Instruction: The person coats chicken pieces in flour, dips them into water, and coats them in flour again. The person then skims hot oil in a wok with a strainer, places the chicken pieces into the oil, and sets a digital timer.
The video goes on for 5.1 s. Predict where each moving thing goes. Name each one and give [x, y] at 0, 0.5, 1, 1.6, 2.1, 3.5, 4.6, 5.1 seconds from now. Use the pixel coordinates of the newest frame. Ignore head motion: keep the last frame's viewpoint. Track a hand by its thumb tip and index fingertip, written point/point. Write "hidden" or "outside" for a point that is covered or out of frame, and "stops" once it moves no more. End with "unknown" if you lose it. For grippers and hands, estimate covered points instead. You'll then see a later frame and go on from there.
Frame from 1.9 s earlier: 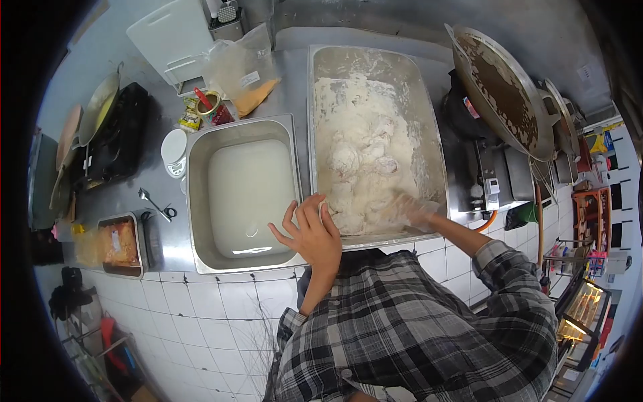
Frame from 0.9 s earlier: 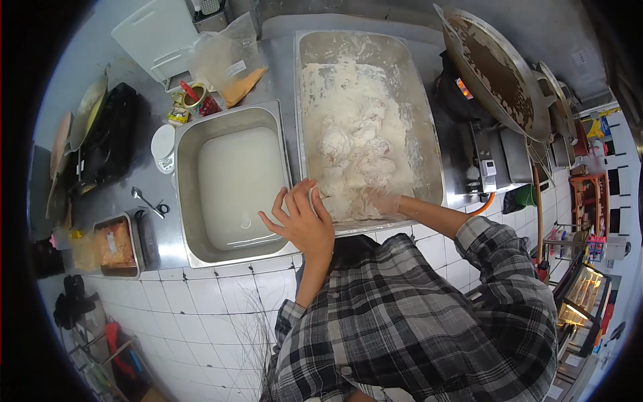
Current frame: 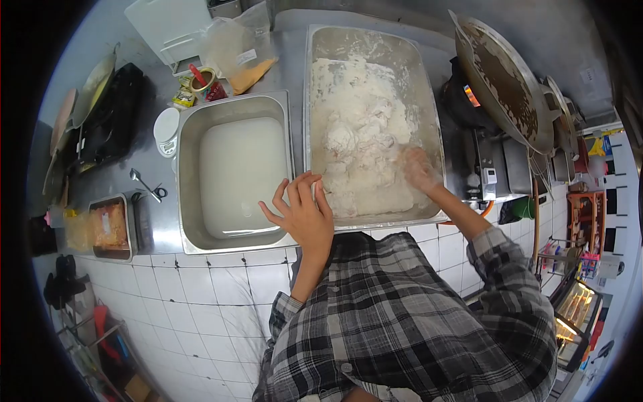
flour-coated chicken piece: [374, 181] [370, 164] [375, 175] [365, 179] [371, 186] [343, 196] hidden hidden
left hand: [317, 184]/[314, 179] [318, 182]/[315, 181] [317, 183]/[315, 182] [316, 181]/[314, 181] [316, 184]/[313, 182] [316, 196]/[308, 182] [317, 197]/[305, 185] [316, 192]/[301, 187]
right hand: [403, 161]/[401, 155] [392, 161]/[395, 160] [396, 187]/[388, 165] [380, 184]/[375, 178] [401, 171]/[400, 166] [335, 206]/[331, 197] [351, 180]/[345, 174] [343, 160]/[340, 152]

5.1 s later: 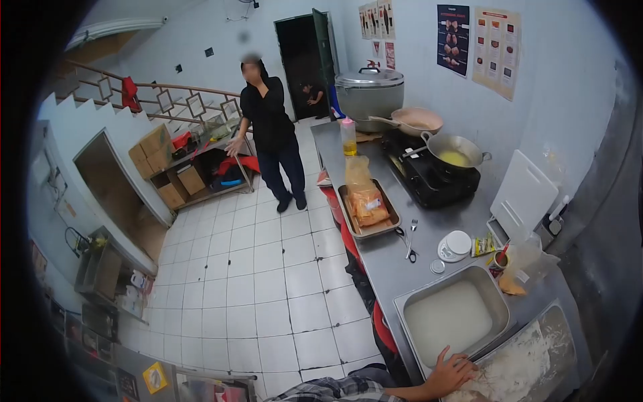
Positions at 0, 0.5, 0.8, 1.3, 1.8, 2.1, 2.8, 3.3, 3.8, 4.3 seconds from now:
flour-coated chicken piece: hidden hidden [462, 393] outside stops
flour-coated chicken piece: [523, 380] [523, 380] [523, 380] [518, 389] [511, 385] [514, 380] [500, 384] [517, 384] stops
left hand: [472, 375]/[471, 365] [477, 376]/[478, 371] [478, 375]/[478, 372] [479, 374]/[478, 371] [479, 371]/[476, 369] [479, 370]/[476, 369] [474, 370]/[475, 367] [465, 367]/[469, 362] [311, 373]/[294, 378] [307, 380]/[291, 386]
right hand: [476, 382]/[480, 376] [449, 380]/[456, 370] [444, 385]/[451, 374] [509, 398]/[511, 389] [518, 381]/[524, 374] [518, 379]/[524, 370] [500, 380]/[507, 373] outside/[485, 397] [489, 362]/[495, 352] [480, 371]/[489, 358]

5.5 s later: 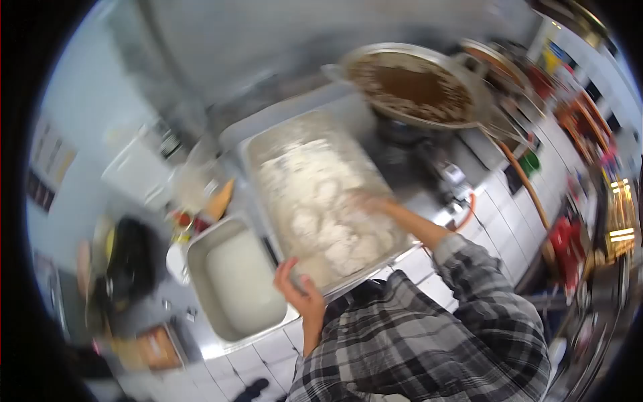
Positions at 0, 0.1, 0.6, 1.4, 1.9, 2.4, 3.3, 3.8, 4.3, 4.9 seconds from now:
small round mesh strainer: hidden hidden hidden hidden hidden [513, 113] [478, 112] [536, 68] [398, 43] [425, 84]
flour-coated chicken piece: [328, 192] [328, 192] [321, 197] [318, 200] [341, 196] [322, 180] [354, 180] [368, 180] stops
left hand: [306, 274]/[291, 262] [305, 275]/[292, 262] [305, 274]/[298, 263] [308, 273]/[302, 264] [310, 274]/[306, 264] [311, 274]/[310, 265] [519, 140]/[521, 143] [535, 112]/[537, 111] [378, 57]/[369, 55] [390, 94]/[382, 95]
right hand: [353, 207]/[348, 204] [359, 188]/[355, 186] [330, 196]/[319, 188] [319, 201]/[305, 193] [336, 195]/[329, 185] [331, 160]/[317, 164] [589, 199]/[585, 196] [579, 178]/[575, 170] [568, 151]/[563, 146] [570, 158]/[566, 153]

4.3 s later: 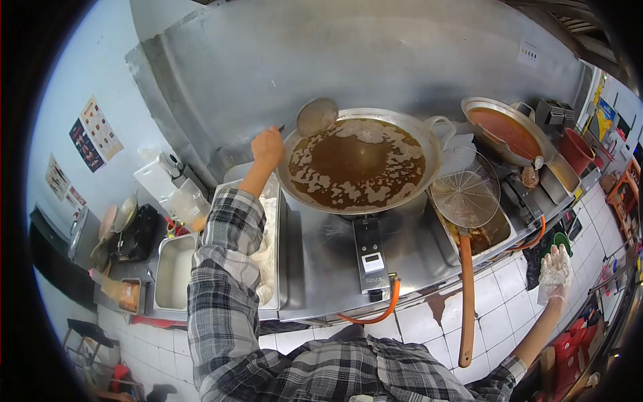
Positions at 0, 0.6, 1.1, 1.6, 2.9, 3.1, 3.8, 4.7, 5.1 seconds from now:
small round mesh strainer: [318, 117] [347, 159] [387, 177] [389, 177] [319, 118] [359, 113] [506, 236] [505, 222] [410, 102]
left hand: [277, 138]/[273, 136] [295, 171]/[294, 171] [310, 170]/[302, 176] [299, 164]/[287, 172] [256, 124]/[249, 135] [282, 125]/[277, 134] [453, 235]/[450, 231] [455, 229]/[451, 226] [340, 135]/[331, 136]
right hand: [565, 254]/[561, 245] [569, 264]/[566, 255] [567, 258]/[564, 249] [566, 257]/[561, 249] [558, 267]/[553, 260] [560, 275]/[556, 268] [550, 306]/[546, 300] [541, 300]/[536, 294] [544, 285]/[539, 280]

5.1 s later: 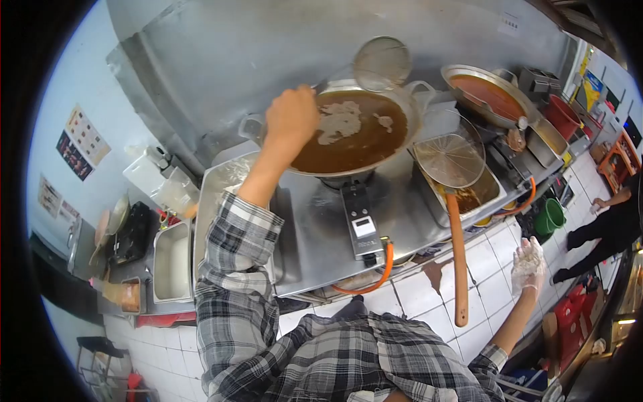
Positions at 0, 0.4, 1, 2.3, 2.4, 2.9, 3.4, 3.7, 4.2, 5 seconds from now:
small round mesh strainer: [382, 63] [290, 95] [309, 137] [339, 98] [321, 89] [316, 93] [357, 111] [375, 119] [383, 130] [372, 137]
left hand: [313, 97]/[305, 100] [260, 110]/[259, 109] [265, 149]/[261, 153] [266, 114]/[264, 120] [265, 112]/[264, 119] [292, 122]/[289, 123] [310, 138]/[306, 139] [320, 139]/[318, 142] [308, 141]/[303, 146] [278, 135]/[268, 141]

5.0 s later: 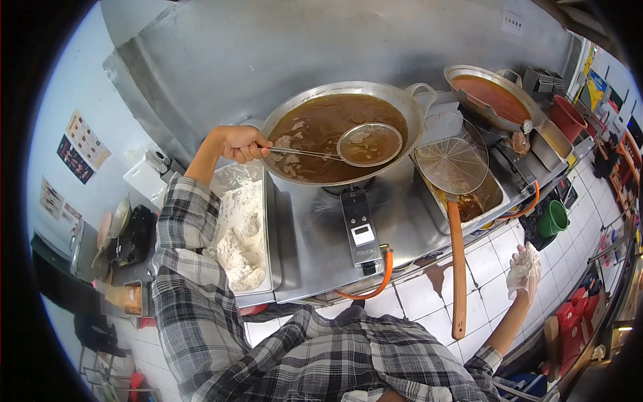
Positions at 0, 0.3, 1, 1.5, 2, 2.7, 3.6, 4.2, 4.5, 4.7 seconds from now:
small round mesh strainer: [369, 145] [364, 133] [353, 103] [353, 98] [457, 115] [481, 194] [478, 155] [454, 161] stops
left hand: [272, 144]/[260, 151] [262, 142]/[251, 149] [279, 155]/[278, 158] [318, 161]/[317, 166] [418, 187]/[416, 195] [445, 235]/[442, 232] [439, 214]/[437, 216] [389, 259]/[399, 266] [261, 309]/[286, 317] [206, 328]/[226, 331]
right hand: [535, 254]/[528, 243] [535, 245]/[528, 236] [532, 228]/[525, 222] [532, 252]/[526, 244] [537, 297]/[534, 289] [542, 311]/[538, 303] [542, 304]/[538, 296] [495, 191]/[484, 193] [233, 215]/[235, 220] [237, 220]/[240, 218]

